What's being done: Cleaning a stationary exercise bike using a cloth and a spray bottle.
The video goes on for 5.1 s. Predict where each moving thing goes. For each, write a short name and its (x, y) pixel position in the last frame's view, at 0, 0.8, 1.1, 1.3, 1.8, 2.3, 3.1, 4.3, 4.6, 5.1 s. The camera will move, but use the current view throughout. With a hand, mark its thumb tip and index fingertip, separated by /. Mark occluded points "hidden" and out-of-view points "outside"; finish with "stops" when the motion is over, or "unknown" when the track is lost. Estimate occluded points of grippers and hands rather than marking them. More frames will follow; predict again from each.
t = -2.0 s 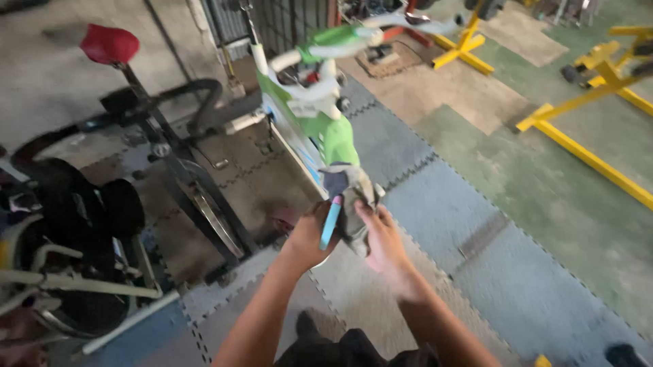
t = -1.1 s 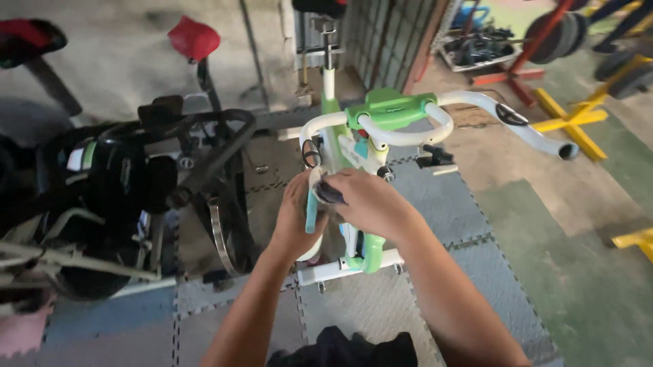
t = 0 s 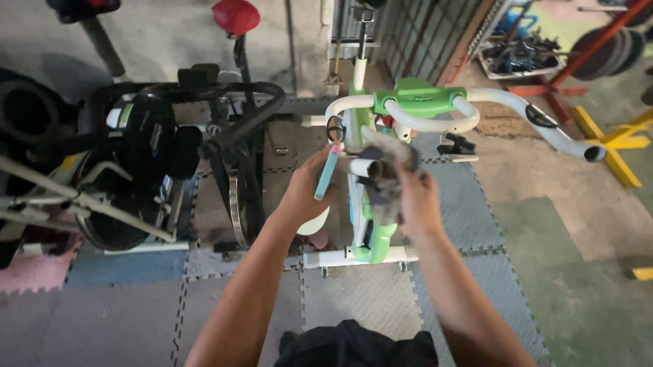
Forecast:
white spray bottle with blue and pink nozzle: (323, 183) (320, 184) (321, 186) (330, 184) (339, 186) (329, 164) (327, 171) (326, 182) (326, 194) (308, 204)
grey cleaning cloth: (388, 171) (370, 144) (330, 109) (320, 125) (317, 110) (321, 103) (319, 106) (340, 115) (353, 137) (371, 162)
left hand: (331, 186)/(337, 147) (326, 189)/(330, 157) (331, 194)/(336, 151) (341, 193)/(348, 150) (347, 191)/(354, 151) (338, 166)/(341, 138) (335, 176)/(339, 141) (333, 188)/(337, 143) (333, 197)/(340, 153) (315, 208)/(326, 170)
right hand: (401, 163)/(396, 164) (384, 130)/(375, 124) (342, 132)/(337, 117) (321, 130)/(315, 124) (316, 98)/(322, 103) (330, 98)/(327, 101) (318, 96)/(328, 103) (353, 114)/(343, 116) (355, 130)/(348, 130) (362, 147)/(352, 144)

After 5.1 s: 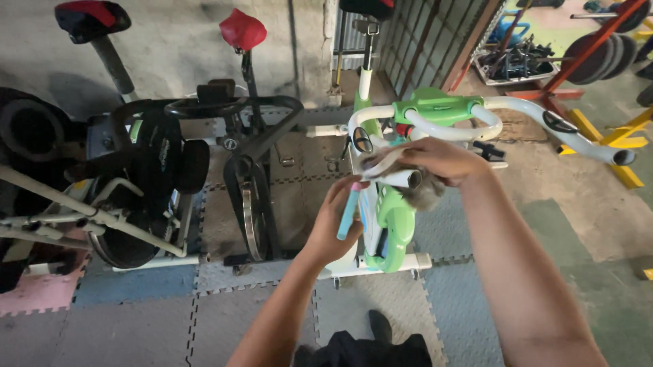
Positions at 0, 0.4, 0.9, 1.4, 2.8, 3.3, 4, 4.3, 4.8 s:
white spray bottle with blue and pink nozzle: (347, 218) (339, 216) (364, 202) (382, 195) (377, 273) (378, 241) (388, 229) stops
grey cleaning cloth: (406, 173) (365, 182) (399, 149) (410, 165) (399, 260) (427, 187) (402, 225) (384, 185) (398, 232)
left hand: (353, 222)/(365, 183) (345, 214)/(341, 182) (369, 200)/(367, 164) (387, 201)/(392, 151) (387, 277)/(384, 267) (381, 244)/(389, 227) (393, 233)/(396, 217) stops
right hand: (397, 158)/(384, 155) (365, 187)/(353, 188) (398, 190)/(397, 188) (411, 191)/(401, 179) (415, 258)/(401, 250) (422, 191)/(416, 191) (403, 238)/(398, 234) (390, 200)/(386, 185) (396, 247)/(392, 242)

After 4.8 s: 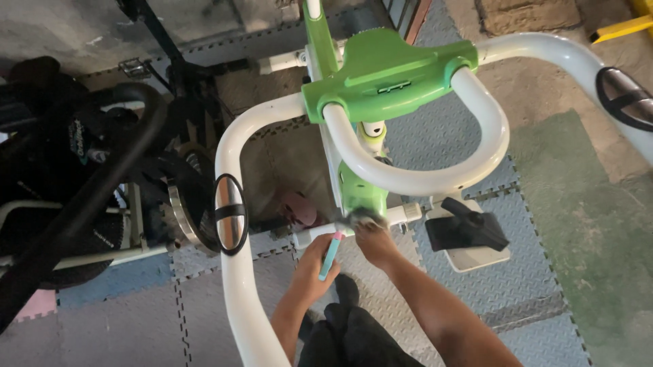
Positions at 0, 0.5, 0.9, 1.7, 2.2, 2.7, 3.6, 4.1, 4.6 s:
white spray bottle with blue and pink nozzle: (329, 259) (347, 247) (340, 249) (334, 254) (302, 277) (312, 281) (336, 274) (324, 280) (308, 277)
grey cleaning cloth: (364, 218) (407, 151) (384, 150) (368, 214) (353, 258) (371, 211) (358, 260) (344, 239) (357, 244)
left hand: (334, 260)/(337, 236) (354, 250)/(358, 224) (345, 250)/(350, 226) (339, 261)/(349, 236) (297, 286)/(314, 270) (315, 289)/(328, 271) (339, 278)/(353, 261) (328, 288)/(339, 266) (316, 290)/(329, 268)
right hand: (362, 239)/(358, 231) (395, 228)/(386, 227) (389, 217)/(380, 212) (366, 236)/(362, 216) (359, 268)/(365, 248) (365, 229)/(365, 204) (360, 261)/(359, 252) (355, 248)/(360, 236) (366, 254)/(365, 243)

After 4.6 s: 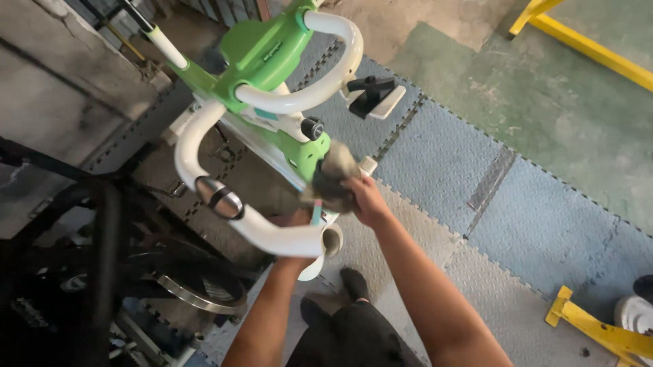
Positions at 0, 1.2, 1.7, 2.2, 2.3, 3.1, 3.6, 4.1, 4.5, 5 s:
white spray bottle with blue and pink nozzle: (315, 222) (364, 119) (333, 81) (319, 88) (315, 89) (304, 137) (320, 116) (295, 68) (293, 57) (295, 58)
grey cleaning cloth: (335, 177) outside (328, 10) outside outside (299, 35) (337, 25) outside outside (222, 11)
left hand: (328, 228)/(326, 204) (377, 127)/(386, 90) (343, 81)/(336, 36) (328, 90)/(321, 49) (324, 89)/(318, 56) (323, 123)/(301, 93) (337, 116)/(332, 88) (311, 67)/(296, 4) (310, 51)/(296, 3) (309, 53)/(298, 27)
right hand: (346, 179)/(340, 173) outside (377, 7)/outside outside outside (309, 100)/(276, 77) (384, 17)/(351, 13) outside outside (252, 1)/(220, 8)

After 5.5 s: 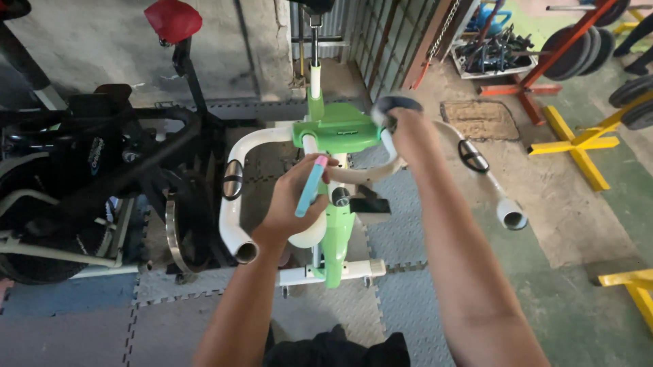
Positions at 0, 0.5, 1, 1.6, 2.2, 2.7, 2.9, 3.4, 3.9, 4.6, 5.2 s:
white spray bottle with blue and pink nozzle: (309, 194) (304, 206) (299, 213) (311, 246) (388, 316) (468, 295) (480, 291) (479, 281) (487, 284) (525, 261) (528, 244)
grey cleaning cloth: (393, 110) (327, 132) (404, 123) (412, 226) (505, 219) (483, 193) (480, 196) (516, 233) (475, 197) (487, 176) (529, 199)
left hand: (324, 195)/(326, 179) (312, 209)/(323, 178) (305, 215)/(319, 184) (317, 250)/(321, 227) (395, 318)/(404, 293) (477, 299)/(492, 281) (489, 293)/(504, 276) (488, 285)/(506, 263) (494, 295)/(527, 280) (530, 270)/(553, 251) (537, 244)/(545, 224)
right hand: (400, 129)/(387, 114) (349, 149)/(324, 145) (403, 142)/(396, 125) (430, 216)/(414, 219) (527, 217)/(514, 203) (489, 186)/(479, 192) (490, 183)/(476, 189) (532, 228)/(512, 213) (498, 207)/(484, 194) (502, 194)/(489, 177) (554, 197)/(524, 192)

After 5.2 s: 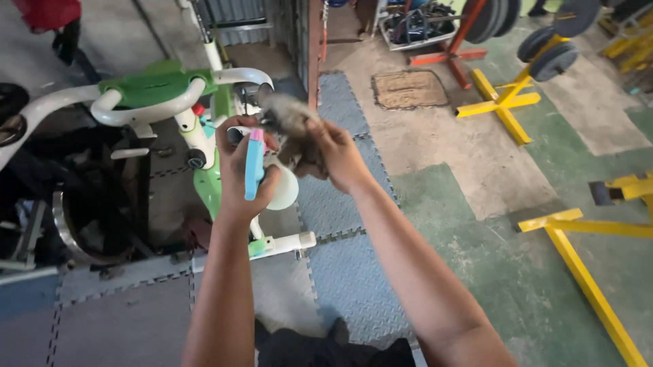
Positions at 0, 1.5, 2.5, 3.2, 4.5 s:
white spray bottle with blue and pink nozzle: (258, 170) (268, 169) (289, 147) (293, 151) (306, 178)
grey cleaning cloth: (294, 133) (251, 88) (238, 66) (293, 79) (291, 155)
left hand: (273, 171)/(270, 148) (274, 164)/(272, 140) (295, 138)/(283, 118) (304, 145)/(299, 126) (313, 175)/(307, 155)
right hand: (312, 126)/(295, 127) (259, 93)/(255, 95) (245, 64)/(238, 70) (289, 84)/(275, 87) (257, 139)/(244, 145)

